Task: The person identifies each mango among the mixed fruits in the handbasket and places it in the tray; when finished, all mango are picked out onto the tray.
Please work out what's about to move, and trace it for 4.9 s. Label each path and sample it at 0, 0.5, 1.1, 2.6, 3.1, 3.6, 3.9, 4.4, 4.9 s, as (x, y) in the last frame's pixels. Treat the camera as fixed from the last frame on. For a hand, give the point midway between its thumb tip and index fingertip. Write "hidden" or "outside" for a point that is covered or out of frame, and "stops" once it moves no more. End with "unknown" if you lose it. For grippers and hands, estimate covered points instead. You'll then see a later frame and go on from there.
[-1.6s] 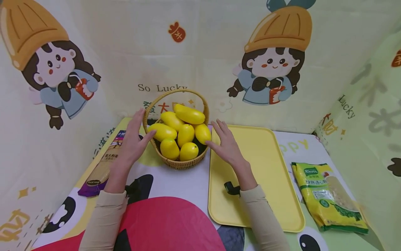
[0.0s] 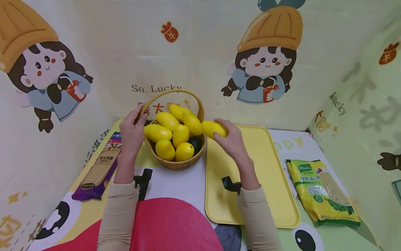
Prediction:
yellow mango: (214, 130) (227, 130) (224, 135) (214, 129) stops
yellow mango: (192, 123) (192, 123) (192, 123) (192, 123) (187, 119) (186, 121) (185, 121) (192, 121) (205, 121)
right hand: (214, 127) (231, 126) (228, 135) (201, 128) (192, 126) (194, 126) (190, 126) (199, 126) (213, 125)

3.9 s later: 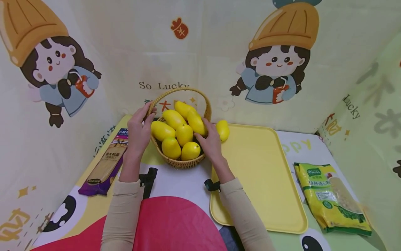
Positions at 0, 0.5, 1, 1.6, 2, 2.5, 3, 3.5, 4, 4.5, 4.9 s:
yellow mango: (196, 123) (203, 123) (216, 122) (236, 120) (240, 131) stops
right hand: (197, 125) (206, 126) (220, 125) (240, 124) (244, 131) (244, 132) (243, 133) (238, 126) (208, 131) (188, 149) (186, 150)

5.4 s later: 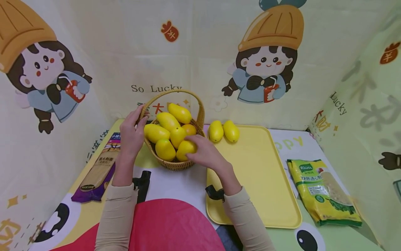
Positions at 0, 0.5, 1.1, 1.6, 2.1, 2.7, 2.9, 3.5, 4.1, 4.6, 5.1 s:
yellow mango: (186, 150) (196, 143) (225, 126) (252, 121) (254, 129) (249, 134) (247, 135) stops
right hand: (184, 148) (196, 140) (230, 124) (259, 121) (261, 130) (254, 134) (254, 133) (252, 133) (250, 127) (225, 127) (198, 130)

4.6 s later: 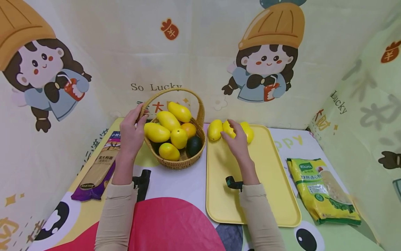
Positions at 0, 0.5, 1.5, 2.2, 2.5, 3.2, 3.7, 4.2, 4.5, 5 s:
yellow mango: (179, 138) (179, 138) (179, 139) (182, 141) (183, 142) (193, 137) (212, 133) (235, 130) (248, 129) (263, 131)
right hand: (225, 126) (198, 129) (176, 140) (180, 141) (183, 142) (195, 138) (214, 134) (238, 130) (251, 129) (267, 130)

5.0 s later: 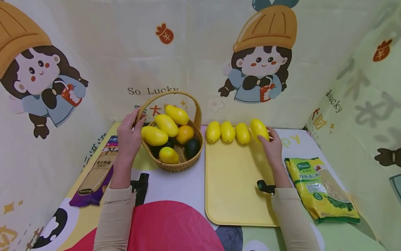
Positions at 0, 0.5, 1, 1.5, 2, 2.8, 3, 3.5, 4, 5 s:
right hand: (264, 130) (267, 133) (266, 131) (268, 129) (248, 126) (206, 131) (193, 136) (166, 150) (159, 154) (166, 153)

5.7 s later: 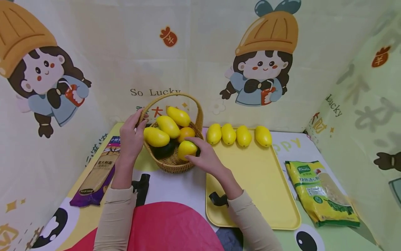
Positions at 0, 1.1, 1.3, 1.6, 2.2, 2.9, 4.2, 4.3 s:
yellow mango: (187, 150) (218, 148) (218, 151) (218, 157) (218, 163) (215, 156) stops
right hand: (184, 149) (215, 149) (216, 152) (213, 158) (214, 161) (211, 156) (174, 141) (169, 140)

